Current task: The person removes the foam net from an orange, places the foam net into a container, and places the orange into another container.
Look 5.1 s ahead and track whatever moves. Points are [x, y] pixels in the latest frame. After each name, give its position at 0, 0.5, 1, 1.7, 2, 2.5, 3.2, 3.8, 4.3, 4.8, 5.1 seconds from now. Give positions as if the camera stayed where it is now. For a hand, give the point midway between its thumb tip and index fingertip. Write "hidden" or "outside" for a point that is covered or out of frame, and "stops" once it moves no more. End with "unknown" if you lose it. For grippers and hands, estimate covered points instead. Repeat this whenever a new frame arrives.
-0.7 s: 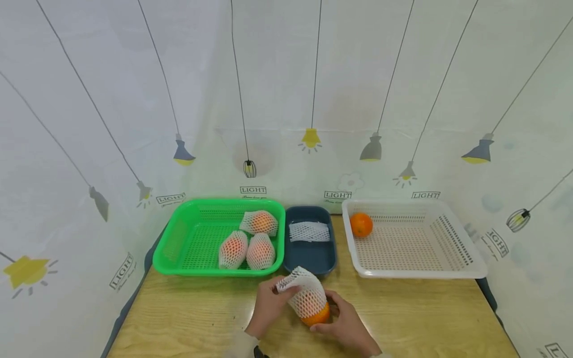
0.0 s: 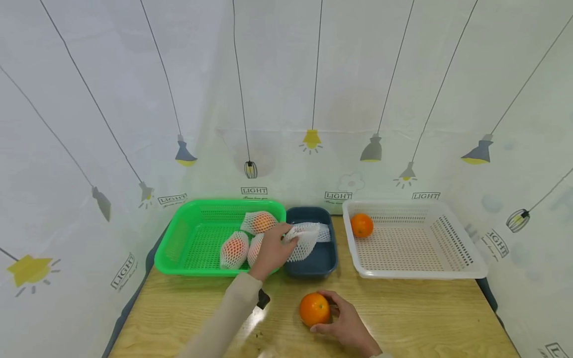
orange: [314, 309] [314, 309] [314, 309] [314, 309] [316, 309] [330, 295] [363, 257] [383, 226] [390, 215] [388, 217] [387, 222]
white foam net: [302, 242] [315, 231] [317, 240] [313, 263] [307, 260] stops
left hand: [299, 233] [309, 223] [313, 231] [320, 256] [321, 242] [320, 235] [338, 257] [363, 269] stops
right hand: [313, 301] [313, 301] [313, 300] [314, 299] [315, 299] [328, 287] [359, 252] [380, 222] [387, 212] [384, 214] [382, 220]

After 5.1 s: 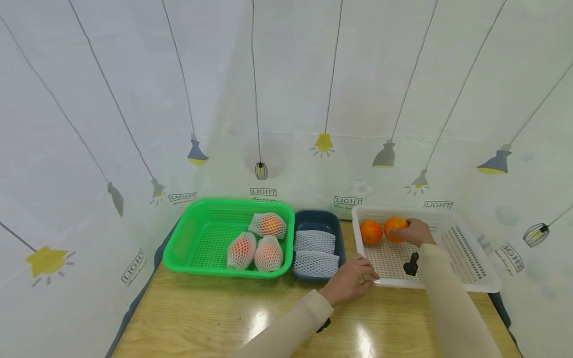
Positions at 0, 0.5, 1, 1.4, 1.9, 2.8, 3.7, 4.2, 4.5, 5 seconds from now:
left hand: [373, 275] [373, 275] [372, 275] [372, 275] [372, 276] [371, 276] [323, 240] [284, 219] [266, 219] [255, 232]
right hand: [392, 227] [390, 231] [392, 230] [394, 226] [399, 220] [385, 235] [363, 271] stops

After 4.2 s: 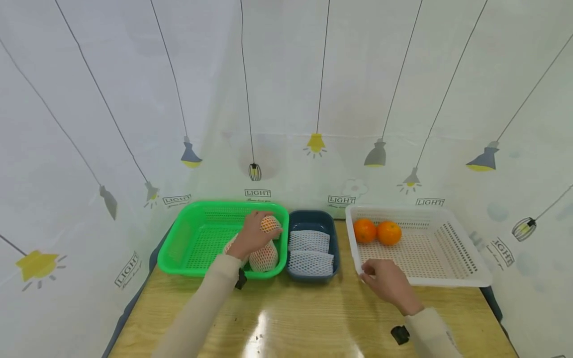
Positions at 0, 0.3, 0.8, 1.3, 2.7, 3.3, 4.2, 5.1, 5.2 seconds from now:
reddish orange: [237, 251] [237, 251] [237, 251] [236, 252] [238, 234] [260, 223] [292, 253] [306, 282] [307, 285]
white foam net: [230, 246] [230, 246] [230, 246] [236, 254] [238, 235] [260, 226] [294, 255] [307, 285] [308, 288]
left hand: [278, 219] [260, 219] [250, 233] [247, 241] [247, 220] [268, 217] [302, 246] [314, 278] [314, 280]
right hand: [357, 270] [358, 270] [358, 270] [358, 269] [358, 269] [357, 269] [358, 269] [337, 272] [332, 277]

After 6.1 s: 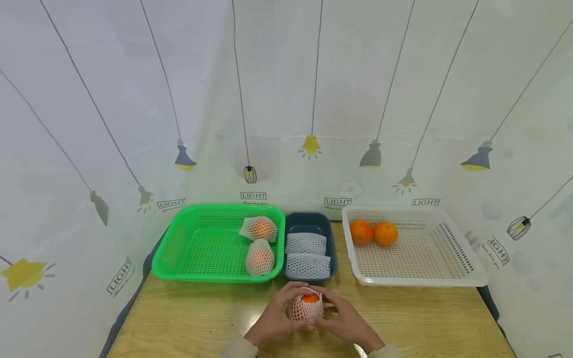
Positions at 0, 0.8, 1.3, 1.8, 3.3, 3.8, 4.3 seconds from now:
reddish orange: [307, 306] [304, 309] [305, 312] [305, 311] [306, 315] stops

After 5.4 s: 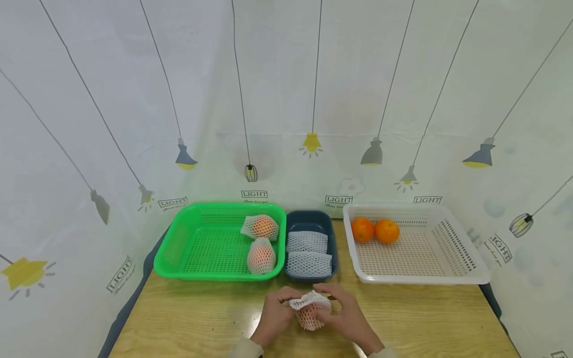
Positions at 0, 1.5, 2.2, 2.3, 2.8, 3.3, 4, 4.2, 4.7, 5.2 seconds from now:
white foam net: [311, 309] [311, 303] [306, 261] [305, 252] [306, 229] [315, 218] [316, 219] [318, 217] [318, 218] [320, 230]
left hand: [306, 293] [306, 287] [304, 250] [304, 241] [307, 219] [311, 213] [309, 214] [310, 212] [313, 210] [312, 230]

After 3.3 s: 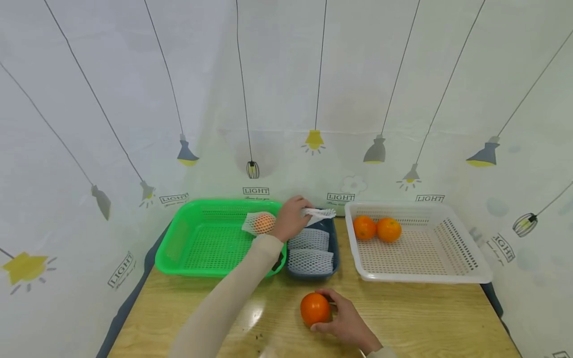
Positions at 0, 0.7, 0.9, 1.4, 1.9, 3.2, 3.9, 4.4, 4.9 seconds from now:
reddish orange: [315, 309] [315, 309] [316, 311] [316, 311] [317, 311] [333, 290] [368, 259] [386, 237] [409, 222]
white foam net: [317, 216] [318, 217] [320, 215] [320, 216] [321, 228] [309, 228] stops
left hand: [313, 210] [311, 212] [312, 210] [315, 208] [314, 228] [321, 209] [339, 242] [361, 266] [367, 271]
right hand: [312, 301] [313, 301] [313, 301] [314, 301] [314, 302] [329, 284] [364, 254] [382, 231] [402, 216]

